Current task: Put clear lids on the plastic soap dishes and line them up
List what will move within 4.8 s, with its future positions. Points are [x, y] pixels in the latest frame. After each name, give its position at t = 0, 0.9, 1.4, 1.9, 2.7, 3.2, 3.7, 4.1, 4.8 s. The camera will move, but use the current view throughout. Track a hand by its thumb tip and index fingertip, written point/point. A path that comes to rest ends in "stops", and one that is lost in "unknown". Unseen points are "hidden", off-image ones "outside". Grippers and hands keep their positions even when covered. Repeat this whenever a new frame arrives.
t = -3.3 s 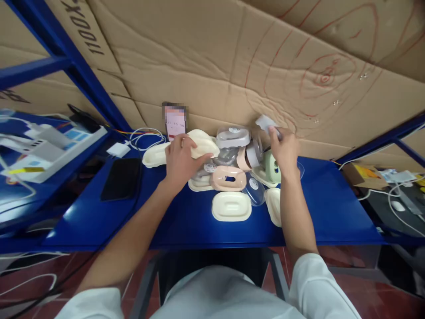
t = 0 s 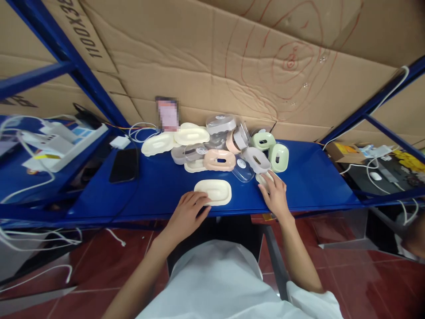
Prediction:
cream soap dish base: [213, 191] [219, 194] [218, 190] [204, 194] [206, 196] [207, 196] hidden hidden hidden
peach slotted soap dish insert: [219, 159] [219, 159] [219, 159] [219, 159] [204, 184] [206, 194] [212, 194] [213, 193] [302, 174]
clear plastic lid: [243, 170] [221, 187] [218, 187] [232, 180] [241, 185] [243, 181] [214, 192] [215, 192] [302, 172]
clear plastic lid: [195, 153] [195, 153] [195, 153] [195, 153] [195, 153] [195, 153] [195, 153] [195, 153] [194, 175]
left hand: [207, 206]/[210, 203] [212, 202]/[215, 183] [212, 200]/[214, 183] [192, 209]/[196, 206] [197, 202]/[202, 188] [198, 209]/[203, 197] [208, 209]/[205, 183] [209, 209]/[207, 185] [189, 194]/[190, 182]
right hand: [261, 186]/[260, 176] [238, 201]/[230, 190] [230, 202]/[225, 187] [231, 176]/[228, 166] [212, 198]/[200, 195] [245, 195]/[242, 180] [217, 212]/[208, 203] [221, 212]/[214, 196] [289, 182]/[296, 174]

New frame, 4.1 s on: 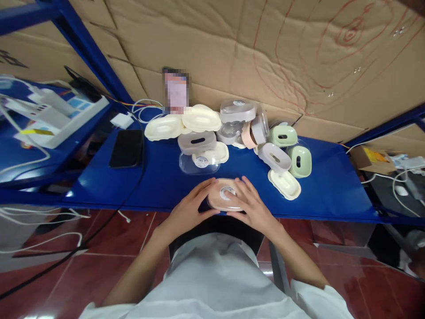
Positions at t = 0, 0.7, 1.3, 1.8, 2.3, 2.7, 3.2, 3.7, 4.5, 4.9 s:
peach slotted soap dish insert: [224, 195] [327, 185] stops
clear plastic lid: [226, 194] [328, 183] stops
cream soap dish base: [284, 183] [284, 183] [239, 180] [235, 199] hidden hidden hidden hidden hidden hidden
lavender slotted soap dish insert: [274, 157] [274, 157] [275, 159] [237, 186] stops
clear plastic lid: hidden hidden hidden hidden hidden [296, 155] [281, 175] [253, 164] [234, 185] [237, 186]
green slotted soap dish insert: [299, 161] [299, 161] [299, 161] [299, 161] [301, 158] [312, 143] stops
left hand: [216, 209]/[217, 182] [197, 190]/[199, 177] [228, 203]/[240, 195] [230, 203]/[237, 193] [229, 204]/[234, 197] [229, 204]/[234, 197] [229, 204]/[236, 192] [227, 204]/[233, 197] [225, 200]/[228, 185] [225, 200]/[228, 183]
right hand: [229, 214]/[224, 197] [307, 189]/[317, 181] [272, 173]/[271, 163] [244, 207]/[232, 198] [296, 164]/[301, 158] [309, 149]/[313, 144] [303, 178]/[297, 172] [263, 178]/[262, 165] [243, 204]/[234, 190] [248, 203]/[231, 194]

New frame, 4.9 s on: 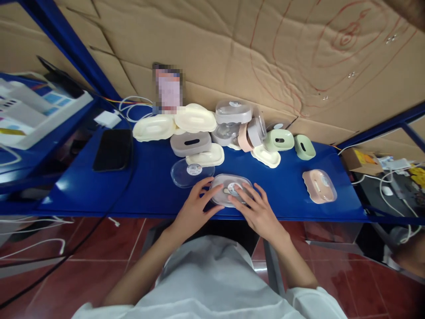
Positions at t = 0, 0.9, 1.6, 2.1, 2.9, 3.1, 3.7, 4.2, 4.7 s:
lavender slotted soap dish insert: [230, 191] [233, 192] [293, 189] [313, 177] stops
clear plastic lid: [232, 190] [234, 190] [294, 187] [314, 175] stops
green slotted soap dish insert: [280, 140] [280, 140] [280, 140] [280, 140] [244, 174] [244, 170] [251, 178] [251, 189] [245, 193]
cream soap dish base: [266, 156] [266, 156] [266, 156] [266, 156] [266, 156] [267, 156] [262, 190] hidden hidden
lavender slotted soap dish insert: hidden hidden hidden hidden [284, 149] [284, 149] [284, 149] [284, 149] [279, 162]
clear plastic lid: [193, 172] [193, 172] [194, 172] [219, 182] [206, 180] [198, 181] stops
left hand: [220, 205]/[222, 187] [222, 206]/[225, 190] [192, 195]/[194, 179] [211, 199]/[216, 188] [199, 198]/[208, 186] [224, 198]/[237, 184] [242, 190]/[250, 187] [241, 201]/[246, 196] [234, 208]/[239, 202]
right hand: [244, 207]/[226, 198] [239, 210]/[235, 197] [288, 202]/[301, 190] [297, 176]/[308, 162] [259, 187]/[252, 174] [268, 173]/[267, 163] [263, 198]/[269, 184] [269, 184]/[268, 170] [274, 156]/[277, 146]

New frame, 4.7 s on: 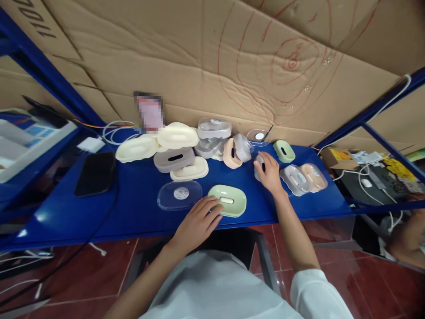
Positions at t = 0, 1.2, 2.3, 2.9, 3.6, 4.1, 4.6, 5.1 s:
green slotted soap dish insert: [227, 200] [229, 202] [232, 202] [301, 150] [297, 152] stops
clear plastic lid: [245, 146] [229, 199] [232, 199] [302, 149] [298, 150] stops
lavender slotted soap dish insert: [241, 148] [241, 148] [241, 148] [241, 148] [247, 169] [241, 188] [258, 176] [227, 193]
cream soap dish base: [190, 169] [190, 169] [190, 169] [190, 169] [190, 169] [193, 174] [198, 210] [219, 211]
clear plastic lid: [180, 195] [180, 195] [180, 195] [183, 194] [201, 205] [202, 204] [222, 181] [222, 181]
left hand: [220, 217]/[225, 210] [220, 218]/[228, 201] [222, 218]/[232, 203] [187, 206]/[188, 196] [197, 220]/[205, 209] [184, 191]/[189, 181] [185, 223]/[190, 218] [210, 220]/[210, 203]
right hand: [254, 162]/[257, 152] [239, 219]/[239, 205] [237, 221]/[239, 199] [301, 144]/[312, 149] [249, 188]/[247, 179] [219, 221]/[219, 204] [240, 198]/[248, 180] [241, 214]/[229, 204]

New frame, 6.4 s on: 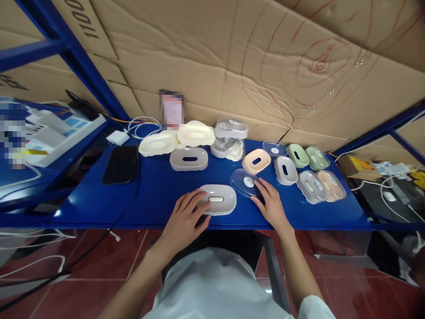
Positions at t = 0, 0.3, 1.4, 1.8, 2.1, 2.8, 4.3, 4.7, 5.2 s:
lavender slotted soap dish insert: [216, 199] [201, 193] [216, 189] [220, 184] [221, 184] [222, 183] [221, 189] [222, 187] [223, 185]
clear plastic lid: [246, 183] [251, 180] [257, 179] [257, 179] [257, 179] [254, 179] [222, 186] [223, 184] [224, 182]
gray-lavender slotted soap dish insert: [189, 159] [189, 159] [190, 157] [198, 162] stops
cream soap dish base: [157, 144] [157, 144] [157, 144] [157, 144] [162, 147] [172, 188] stops
left hand: [206, 213]/[211, 205] [193, 210]/[196, 200] [183, 177]/[189, 164] [179, 170]/[185, 159] [170, 159]/[171, 152] [185, 205]/[194, 191] [213, 202]/[216, 192] stops
right hand: [253, 197]/[255, 181] [260, 195]/[255, 182] [226, 188]/[220, 176] [225, 187]/[221, 180] [227, 185]/[222, 179] [248, 191]/[248, 173] [235, 202]/[226, 189] [235, 201]/[226, 187] [234, 201]/[225, 186]

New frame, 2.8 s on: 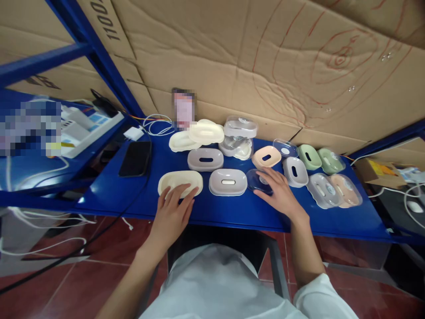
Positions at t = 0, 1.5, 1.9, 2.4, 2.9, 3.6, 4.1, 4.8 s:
lavender slotted soap dish insert: [228, 182] [227, 188] [227, 186] [229, 184] [292, 176] [361, 198] stops
clear plastic lid: [261, 180] [228, 185] [229, 183] [230, 181] [294, 175] [362, 196] stops
gray-lavender slotted soap dish insert: [205, 159] [205, 159] [205, 159] [205, 159] [205, 159] [205, 159] [212, 162] [235, 187]
cream soap dish base: [180, 184] [179, 184] [179, 184] [179, 184] [179, 184] [180, 184] [216, 189] [228, 200]
left hand: [192, 202]/[200, 188] [219, 200]/[221, 191] [219, 199]/[222, 188] [218, 198]/[222, 188] [212, 203]/[221, 191] [201, 195]/[206, 183] [207, 205]/[213, 199] [218, 207]/[226, 194]
right hand: [254, 191]/[254, 174] [240, 202]/[232, 188] [241, 201]/[232, 186] [239, 200]/[231, 185] [292, 196]/[305, 180] [358, 198]/[373, 189] [226, 173]/[223, 169] [245, 200]/[238, 190]

